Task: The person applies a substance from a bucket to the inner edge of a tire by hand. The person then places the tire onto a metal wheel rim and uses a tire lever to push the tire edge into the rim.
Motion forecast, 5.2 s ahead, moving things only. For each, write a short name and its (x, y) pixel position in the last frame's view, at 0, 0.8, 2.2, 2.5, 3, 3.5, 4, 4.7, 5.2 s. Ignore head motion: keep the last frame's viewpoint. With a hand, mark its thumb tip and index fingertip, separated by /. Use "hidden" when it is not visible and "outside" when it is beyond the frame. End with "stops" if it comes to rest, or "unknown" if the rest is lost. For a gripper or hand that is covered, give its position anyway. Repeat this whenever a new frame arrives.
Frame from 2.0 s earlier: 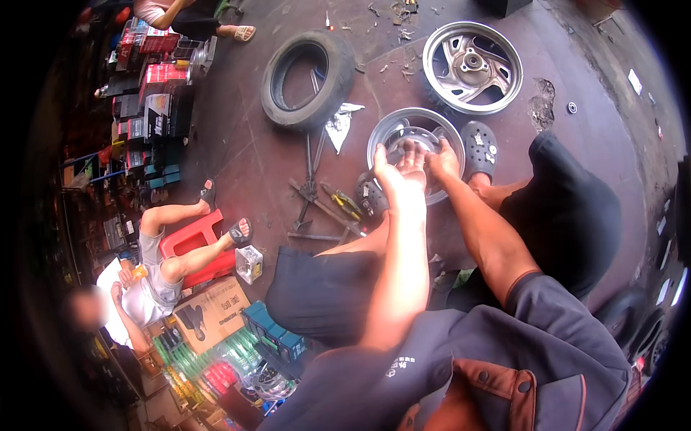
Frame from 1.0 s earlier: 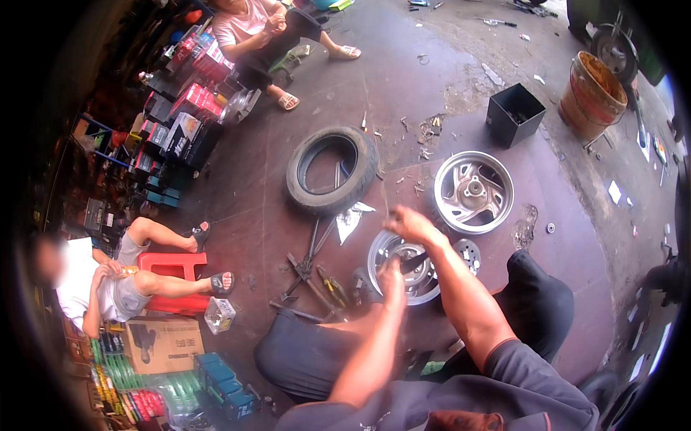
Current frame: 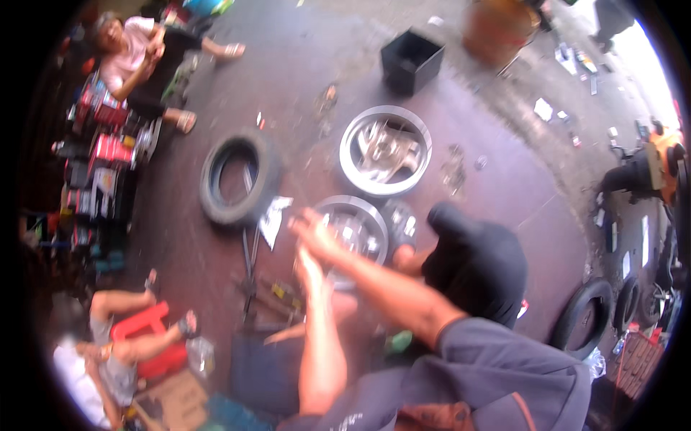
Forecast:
dark tubular tool handle: hidden (320, 239) hidden (344, 241) (346, 238) (321, 235) (319, 238) (312, 254) (326, 233)
metal hex wrench: hidden (349, 218) hidden hidden hidden hidden hidden (306, 219) (316, 221)
left hand: (306, 221)/(316, 215) (326, 245)/(326, 235) (294, 195)/(302, 194) (335, 249)/(326, 238) (346, 231)/(344, 227) (349, 225)/(341, 221) (347, 227)/(342, 226) (322, 264)/(317, 236) (334, 240)/(320, 232)
right hand: (304, 197)/(313, 194) (349, 210)/(354, 210) (318, 222)/(333, 196) (337, 254)/(323, 237) (316, 248)/(339, 226) (339, 246)/(334, 246) (298, 257)/(313, 242) (297, 229)/(305, 225) (297, 228)/(292, 223)

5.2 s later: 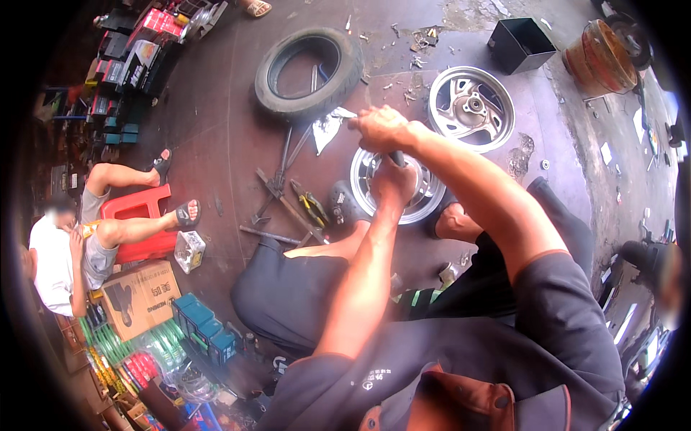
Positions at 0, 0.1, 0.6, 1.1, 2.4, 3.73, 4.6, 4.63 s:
dark tubular tool handle: (397, 158) (396, 159) (386, 161) (404, 166) hidden (375, 200) (367, 193) (366, 193)
metal hex wrench: (394, 142) (395, 143) (402, 149) (419, 159) hidden hidden (439, 163) (439, 164)
left hand: (405, 168)/(389, 155) (403, 167)/(389, 151) (386, 150)/(388, 145) (396, 153)/(401, 153) (396, 159)/(395, 163) (394, 208)/(368, 186) (381, 182)/(380, 194) (381, 182)/(380, 194)
right hand: (370, 141)/(363, 134) (376, 144)/(374, 142) (402, 130)/(404, 132) (439, 154)/(437, 152) (366, 139)/(368, 143) (381, 186)/(373, 192) (438, 165)/(442, 165) (438, 166)/(441, 166)

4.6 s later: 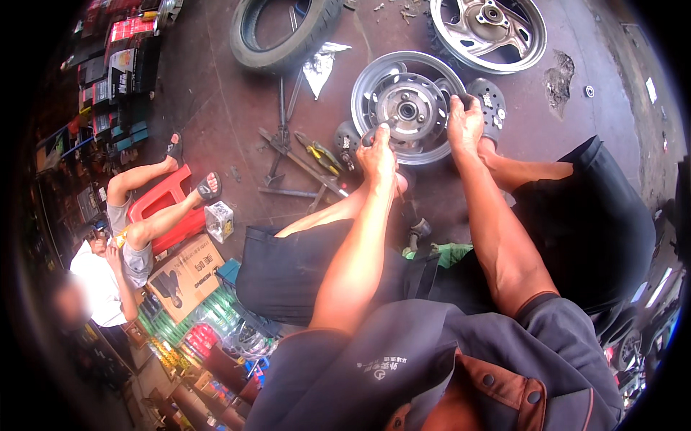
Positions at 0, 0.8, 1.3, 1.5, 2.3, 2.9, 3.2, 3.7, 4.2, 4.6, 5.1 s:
dark tubular tool handle: (370, 137) (384, 126) (391, 129) (393, 133) (404, 112) (408, 105) (413, 99) (415, 101) (422, 94) (417, 93) (417, 101)
metal hex wrench: (458, 89) (439, 100) (434, 108) (431, 112) (424, 124) (439, 97) (440, 83) (443, 91) (447, 78) (440, 80) (443, 88)
left hand: (386, 122)/(388, 135) (404, 118)/(403, 119) (405, 133)/(407, 131) (403, 138)/(404, 136) (412, 108)/(408, 114) (421, 85)/(419, 92) (408, 77)/(416, 81) (410, 81)/(417, 85) (411, 67)/(416, 69) (411, 67)/(414, 73) (430, 89)/(428, 84)
right hand: (456, 93)/(461, 92) (432, 110)/(433, 115) (415, 145)/(397, 161) (405, 154)/(395, 162) (426, 119)/(416, 140) (440, 87)/(452, 106) (441, 74)/(439, 63) (442, 75)/(452, 72) (440, 64)/(447, 55) (435, 73)/(444, 67) (440, 80)/(458, 100)

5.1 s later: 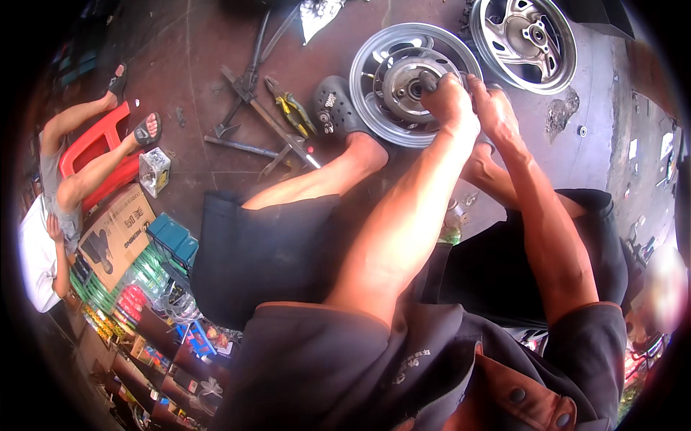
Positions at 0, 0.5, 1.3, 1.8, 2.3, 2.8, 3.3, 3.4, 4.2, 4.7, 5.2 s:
dark tubular tool handle: (430, 82) (432, 79) (426, 120) (434, 119) (426, 93) (432, 111) (434, 113) (440, 114) (387, 110) (245, 120) (383, 35)
metal hex wrench: (465, 81) (460, 103) (450, 136) (462, 131) (462, 131) (461, 131) (453, 134) (456, 130) hidden hidden hidden
left hand: (452, 76)/(447, 69) (455, 66)/(449, 64) (452, 119)/(445, 121) (442, 100)/(437, 99) (428, 85)/(423, 89) (478, 112)/(469, 106) (460, 124)/(448, 116) (483, 132)/(464, 107) outside (263, 166)/(227, 64) (417, 82)/(400, 19)
right hand: (470, 74)/(473, 97) (477, 69)/(475, 91) (458, 138)/(464, 125) (455, 118)/(454, 116) (457, 101)/(467, 106) (486, 142)/(491, 132) (462, 153)/(461, 144) (482, 153)/(472, 135) (638, 88)/(635, 73) (552, 226)/(544, 223) (532, 216)/(533, 215)

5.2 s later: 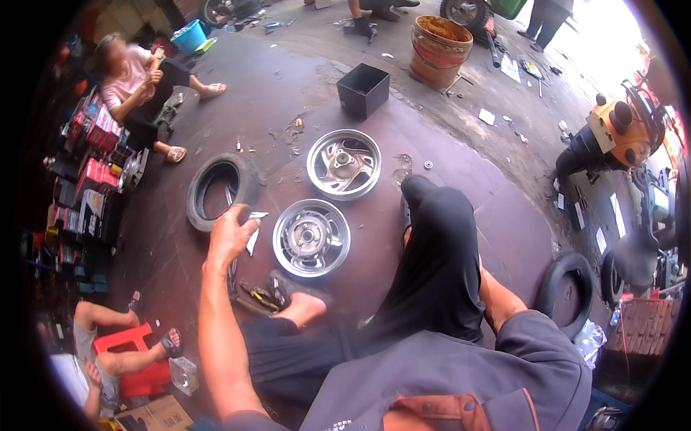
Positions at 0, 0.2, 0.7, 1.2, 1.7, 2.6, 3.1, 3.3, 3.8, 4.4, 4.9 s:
grease bucket with red stripe: (438, 52) (438, 52) (438, 52) (439, 47) (443, 51) (454, 65) (472, 162) (478, 162) (481, 184) stops
left hand: (259, 222)/(250, 209) (291, 210)/(282, 203) (329, 159)/(308, 154) (326, 162)/(302, 162) (327, 161)/(301, 161) (325, 149)/(304, 153) (289, 164)/(288, 169) (262, 197)/(260, 200) (248, 212)/(240, 208) (199, 263)/(186, 252) (245, 277)/(245, 277)
right hand: (459, 243)/(464, 242) (455, 192)/(459, 198) (449, 61)/(448, 77) (462, 35)/(457, 44) (458, 42)/(454, 45) (473, 80)/(468, 80) (509, 178)/(508, 179) (513, 192)/(507, 192) (522, 203)/(519, 191) (498, 230)/(496, 232) (525, 117)/(519, 101)

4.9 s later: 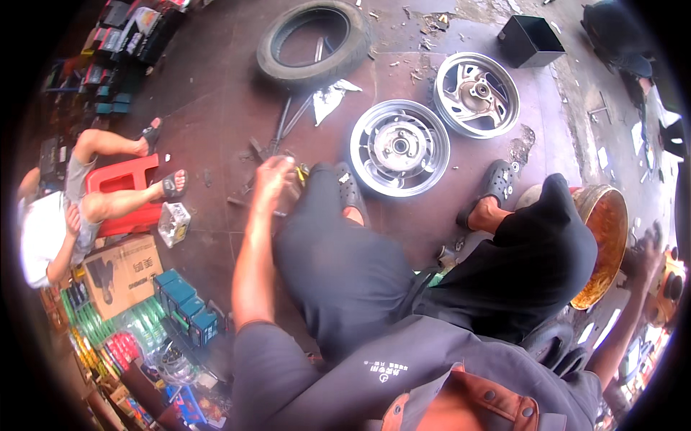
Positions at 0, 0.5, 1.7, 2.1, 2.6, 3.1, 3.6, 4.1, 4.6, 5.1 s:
silver wheel rim with brake disc: (399, 148) (399, 148) (399, 148) (399, 148) (399, 148) (399, 148) (404, 152) (424, 121) (436, 84) (436, 84)
silver three-spoke wheel rim: (477, 95) (477, 95) (478, 94) (373, 71) (242, 263) (231, 291) stops
black rubber tire: (313, 45) (313, 45) (313, 45) (313, 45) (313, 45) (313, 45) (313, 45) (313, 45) (313, 45) (302, 33)
left hand: (302, 157)/(300, 155) (352, 151)/(346, 149) (457, 84)/(455, 85) (339, 111)/(342, 113) (250, 295)/(256, 293) (305, 205)/(295, 199) (363, 137)/(358, 140) (387, 92)/(391, 95) (299, 76)/(309, 82) (279, 40)/(274, 44)
right hand: (649, 225)/(654, 208) (524, 104)/(548, 115) (532, 129)/(527, 133) (494, 76)/(493, 79) (471, 106)/(482, 110) (466, 111)/(482, 113) (469, 151)/(470, 158) (492, 103)/(495, 121) (488, 117)/(497, 132) (481, 108)/(479, 122)

